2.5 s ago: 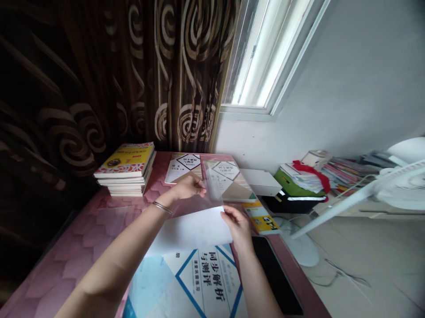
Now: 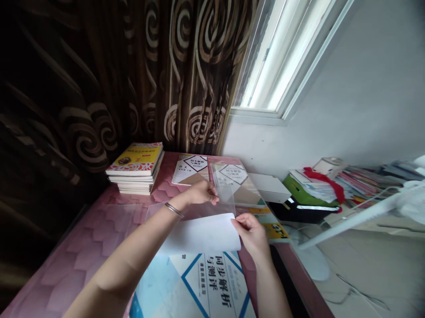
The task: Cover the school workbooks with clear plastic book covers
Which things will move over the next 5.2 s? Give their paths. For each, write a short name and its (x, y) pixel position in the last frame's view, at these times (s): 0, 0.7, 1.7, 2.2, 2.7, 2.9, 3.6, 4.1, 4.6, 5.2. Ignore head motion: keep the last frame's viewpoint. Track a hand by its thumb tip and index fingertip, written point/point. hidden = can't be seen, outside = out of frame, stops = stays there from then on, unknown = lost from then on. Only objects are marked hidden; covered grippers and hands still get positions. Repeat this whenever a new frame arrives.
blue and white math workbook: (195, 275) (195, 274) (196, 276) (195, 274) (195, 270) (195, 271) (191, 262) (180, 265) (188, 266) (186, 268)
clear plastic book cover: (196, 214) (195, 213) (196, 216) (195, 214) (196, 211) (196, 211) (198, 200) (193, 204) (200, 205) (194, 208)
left hand: (220, 202)/(216, 200) (219, 201)/(216, 201) (220, 203)/(218, 203) (218, 203)/(217, 204) (222, 205)/(220, 204) (219, 200)/(216, 196) (149, 211)/(151, 213) (158, 220)/(160, 203) (156, 224)/(161, 204) (154, 230)/(162, 205)
right hand: (232, 219)/(237, 222) (232, 219)/(238, 224) (233, 221)/(235, 223) (234, 223)/(243, 226) (236, 221)/(241, 221) (235, 220)/(236, 217) (236, 217)/(239, 215) (207, 231)/(209, 218) (152, 246)/(143, 238) (152, 242)/(147, 233)

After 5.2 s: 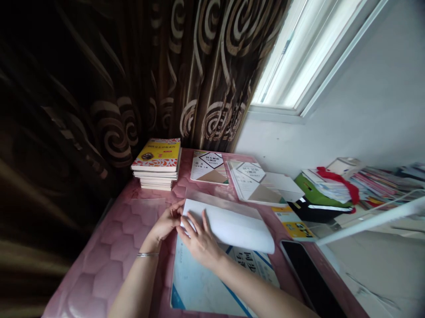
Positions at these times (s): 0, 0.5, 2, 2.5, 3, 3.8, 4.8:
blue and white math workbook: (222, 263) (222, 259) (223, 253) (223, 252) (223, 254) (227, 253) (226, 260)
clear plastic book cover: (224, 205) (220, 203) (218, 200) (219, 199) (219, 199) (224, 184) (228, 192)
left hand: (185, 225)/(189, 201) (183, 231)/(191, 208) (186, 203)/(179, 206) (182, 202)/(179, 209) (183, 202)/(179, 210) (187, 193)/(183, 199) (183, 205)/(181, 212)
right hand: (183, 236)/(177, 228) (184, 239)/(174, 232) (255, 200)/(255, 206) unknown

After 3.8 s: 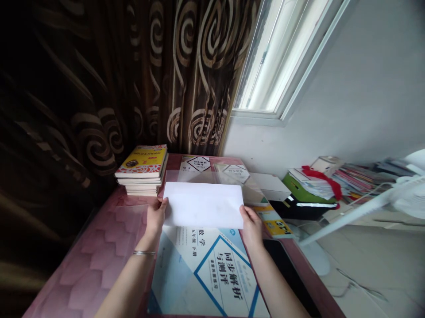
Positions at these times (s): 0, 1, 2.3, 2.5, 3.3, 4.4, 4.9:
blue and white math workbook: (205, 254) (204, 261) (204, 260) (204, 260) (201, 267) (203, 261) (205, 258)
clear plastic book cover: (204, 188) (208, 196) (206, 196) (205, 201) (201, 220) (205, 205) (210, 198)
left hand: (168, 198)/(165, 204) (165, 210)/(164, 217) (164, 210)/(163, 214) (164, 212)/(163, 217) (163, 222)/(163, 229) (164, 217)/(161, 218) (166, 217)/(160, 220)
right hand: (241, 207)/(238, 208) (242, 217)/(240, 222) (247, 222)/(245, 222) (246, 223)/(243, 226) (238, 225)/(239, 232) (242, 223)/(242, 228) (246, 221)/(246, 223)

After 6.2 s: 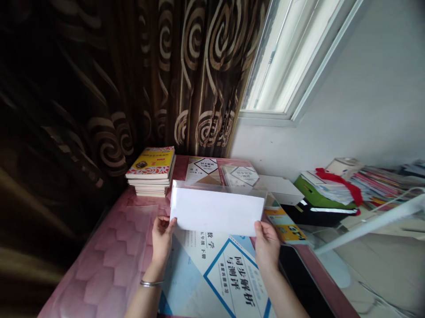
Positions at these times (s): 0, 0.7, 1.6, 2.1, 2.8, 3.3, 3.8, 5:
left hand: (174, 219)/(168, 221) (173, 216)/(169, 216) (174, 211)/(171, 214) (174, 203)/(172, 209) (174, 209)/(171, 213) (173, 211)/(173, 215) (173, 212)/(172, 216) (171, 215)/(171, 218)

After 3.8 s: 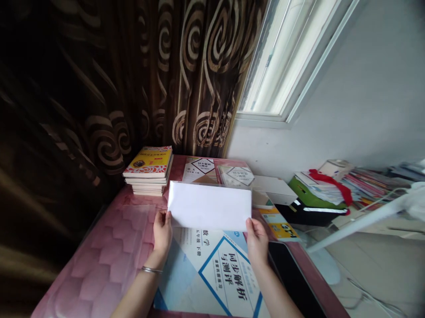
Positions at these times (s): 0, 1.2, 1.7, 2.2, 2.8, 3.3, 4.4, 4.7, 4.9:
clear plastic book cover: (211, 198) (208, 200) (210, 201) (211, 201) (211, 202) (212, 203) (210, 207) (207, 209) (208, 210)
left hand: (170, 210)/(169, 214) (168, 213)/(168, 216) (168, 213)/(168, 217) (170, 212)/(169, 217) (169, 212)/(163, 214) (170, 211)/(167, 205) (174, 215)/(170, 211) (175, 212)/(169, 213) (177, 219)/(172, 214)

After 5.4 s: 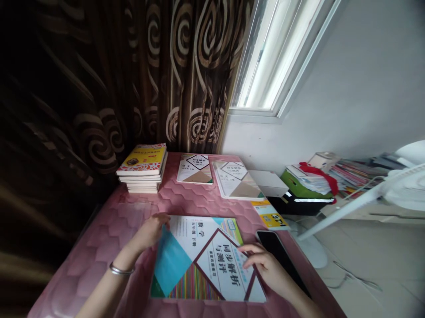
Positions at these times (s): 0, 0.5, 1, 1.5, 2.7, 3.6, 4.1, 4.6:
blue and white math workbook: (205, 255) (203, 256) (190, 218) (193, 225) (189, 226) (191, 228) (194, 229) (185, 230)
clear plastic book cover: (205, 255) (203, 256) (190, 218) (193, 225) (189, 226) (191, 228) (194, 229) (185, 230)
left hand: (163, 229)/(172, 231) (197, 224)/(193, 221) (168, 213)/(167, 217) (167, 219)/(168, 220) (207, 271)/(215, 258) (166, 217)/(168, 216) (200, 219)/(200, 220) (202, 215)/(200, 220)
right hand: (249, 257)/(244, 266) (245, 259)/(247, 252) (236, 229)/(234, 227) (216, 218)/(213, 211) (206, 202)/(207, 192) (207, 224)/(206, 222) unknown

